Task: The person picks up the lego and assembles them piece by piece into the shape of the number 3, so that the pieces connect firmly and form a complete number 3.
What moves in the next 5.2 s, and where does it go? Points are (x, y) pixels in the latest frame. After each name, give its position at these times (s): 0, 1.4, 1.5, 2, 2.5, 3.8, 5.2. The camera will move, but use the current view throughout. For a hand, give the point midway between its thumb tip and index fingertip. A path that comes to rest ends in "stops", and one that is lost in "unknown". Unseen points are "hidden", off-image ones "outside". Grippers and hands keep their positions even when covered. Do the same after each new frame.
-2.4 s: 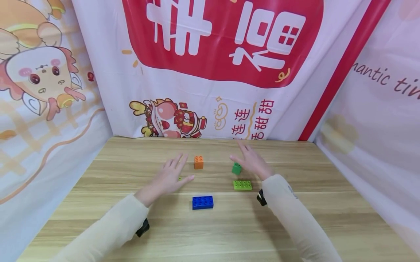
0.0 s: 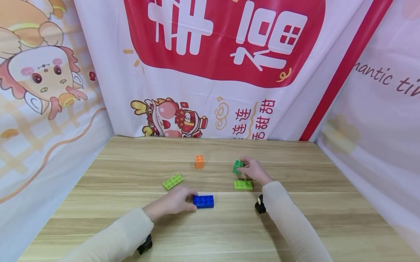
green square lego brick: (238, 167) (227, 170) (225, 172) (218, 178) (214, 186) (209, 195) (209, 195)
right hand: (236, 164) (225, 168) (223, 169) (216, 176) (211, 184) (205, 194) (205, 194)

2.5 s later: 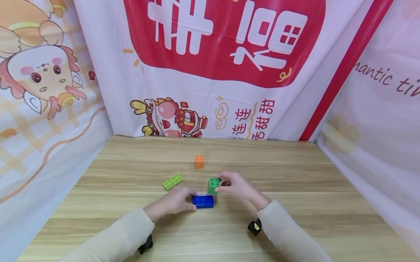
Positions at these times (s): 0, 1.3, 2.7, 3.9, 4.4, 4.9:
green square lego brick: (213, 186) (209, 195) stops
right hand: (210, 184) (204, 194) (205, 194) (218, 182) (226, 178) (234, 178)

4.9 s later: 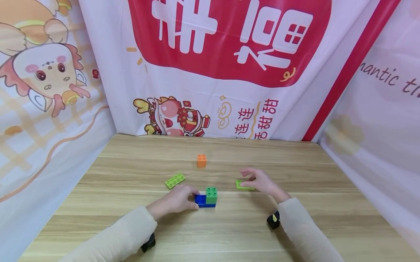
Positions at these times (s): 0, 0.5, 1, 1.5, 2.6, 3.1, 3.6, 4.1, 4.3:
lime green flat lego plate: (244, 185) (244, 185) (245, 185) (245, 185) (240, 176) (233, 173) (224, 175) (215, 179) (212, 182)
right hand: (237, 177) (242, 180) (244, 183) (245, 185) (241, 178) (234, 175) (226, 176) (217, 180) (214, 183)

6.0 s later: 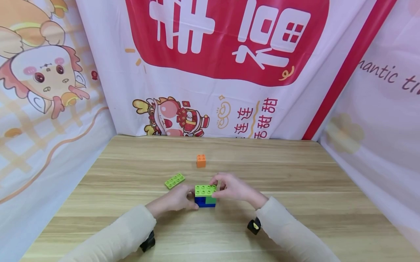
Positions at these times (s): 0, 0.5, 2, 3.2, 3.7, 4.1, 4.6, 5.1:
right hand: (207, 190) (207, 190) (207, 190) (209, 164) (209, 157) (208, 155) (208, 154) (205, 153)

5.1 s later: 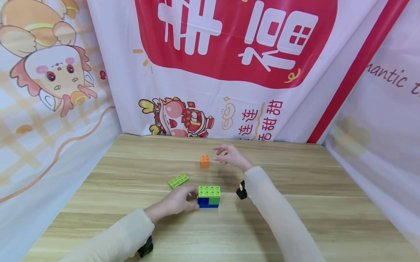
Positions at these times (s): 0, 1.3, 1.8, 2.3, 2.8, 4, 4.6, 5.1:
orange square lego brick: (205, 162) (205, 161) (205, 162) (208, 161) (213, 158) (218, 162) (218, 172) (217, 181)
right hand: (210, 154) (205, 159) (205, 161) (208, 159) (213, 155) (218, 161) (218, 170) (216, 177)

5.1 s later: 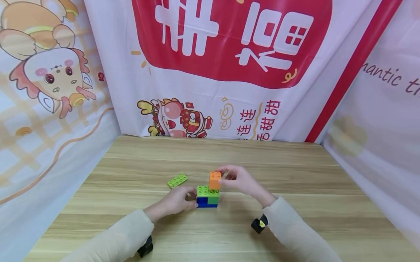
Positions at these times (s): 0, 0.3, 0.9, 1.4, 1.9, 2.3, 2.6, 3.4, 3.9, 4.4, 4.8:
left hand: (195, 201) (196, 201) (196, 201) (196, 201) (196, 200) (196, 200) (196, 200) (196, 201) (195, 200) (191, 188) (184, 178)

